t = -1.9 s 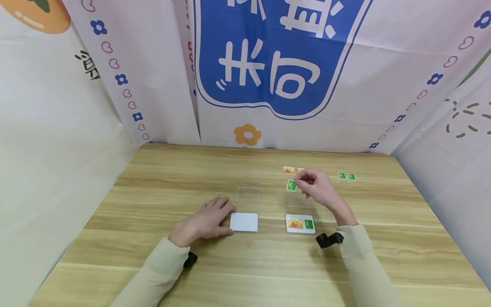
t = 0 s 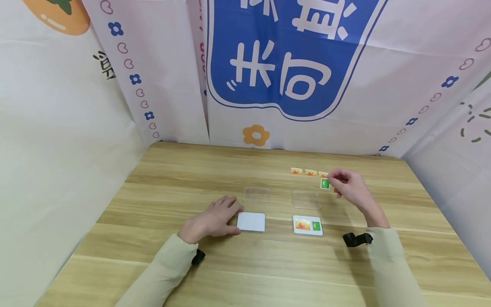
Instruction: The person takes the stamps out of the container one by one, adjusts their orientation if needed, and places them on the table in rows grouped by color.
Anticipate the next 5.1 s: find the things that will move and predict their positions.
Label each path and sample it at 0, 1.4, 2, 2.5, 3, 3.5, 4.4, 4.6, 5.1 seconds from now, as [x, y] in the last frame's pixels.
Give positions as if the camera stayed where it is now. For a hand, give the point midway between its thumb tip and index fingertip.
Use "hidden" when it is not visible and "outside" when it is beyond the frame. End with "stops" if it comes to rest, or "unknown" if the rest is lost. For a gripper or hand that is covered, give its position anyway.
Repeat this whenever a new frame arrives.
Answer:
green stamp: [325, 183] [335, 180] [341, 178] [348, 179] [352, 179] [357, 176] [364, 176] stops
right hand: [320, 179] [332, 175] [337, 174] [343, 173] [348, 175] [351, 171] [358, 170] stops

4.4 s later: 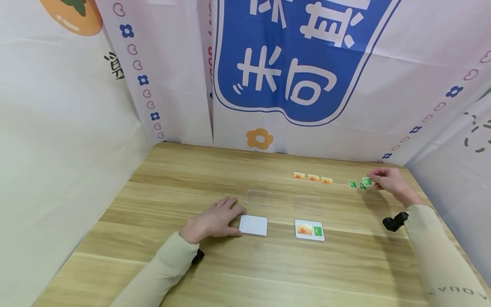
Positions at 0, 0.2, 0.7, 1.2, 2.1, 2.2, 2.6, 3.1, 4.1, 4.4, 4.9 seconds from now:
right hand: [361, 176] [362, 176] [364, 175] [365, 177] [368, 181] [368, 182] [367, 183] [366, 183] [367, 185] [367, 183] [363, 178]

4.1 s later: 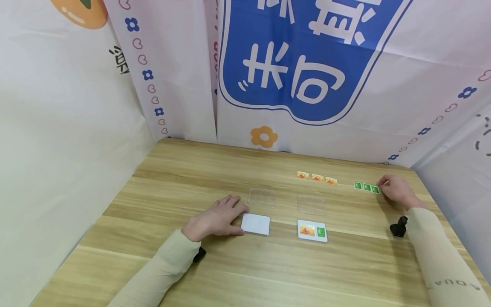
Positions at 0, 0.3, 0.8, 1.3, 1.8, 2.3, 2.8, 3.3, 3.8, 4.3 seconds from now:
right hand: [372, 186] [372, 184] [369, 179] [364, 177] [359, 176] [353, 179] [347, 181] [343, 184] [333, 190] [321, 200]

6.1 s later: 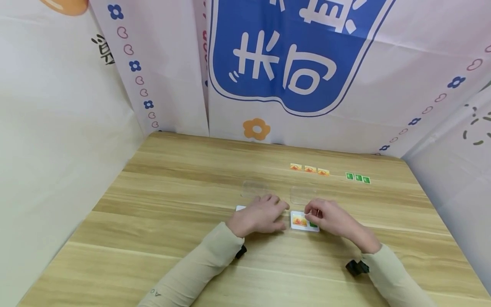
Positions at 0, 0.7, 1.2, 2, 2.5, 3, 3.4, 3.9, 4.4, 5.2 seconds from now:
orange stamp: [300, 221] [300, 221] [300, 221] [300, 221] [300, 221] [300, 221] [300, 222] [300, 222] [302, 219] [306, 213]
right hand: [298, 216] [297, 218] [297, 219] [297, 220] [297, 220] [297, 220] [297, 220] [299, 218] [302, 216] [307, 212]

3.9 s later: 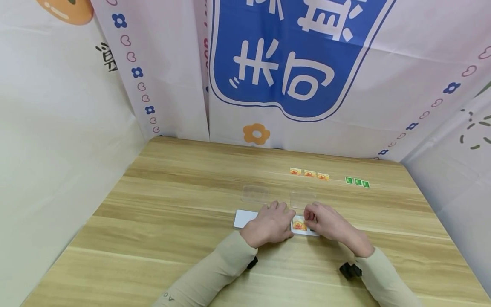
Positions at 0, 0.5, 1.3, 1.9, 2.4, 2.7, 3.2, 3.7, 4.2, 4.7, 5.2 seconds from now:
orange stamp: [300, 225] [302, 222] [306, 217] [310, 214] [312, 211] [314, 208] [318, 205] [324, 202] [326, 198] [330, 195] [331, 190]
right hand: [299, 222] [302, 220] [307, 216] [311, 213] [314, 211] [316, 209] [318, 205] [324, 201] [325, 196] [328, 192] [329, 187]

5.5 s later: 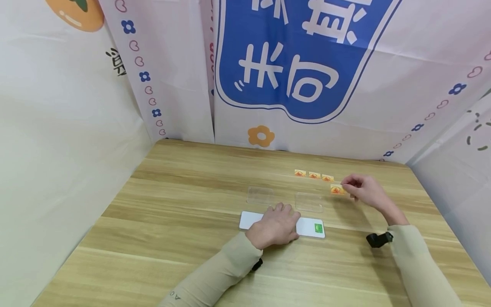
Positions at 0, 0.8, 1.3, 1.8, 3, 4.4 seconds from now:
orange stamp: [337, 189] [338, 182] stops
right hand: [335, 186] [337, 178] stops

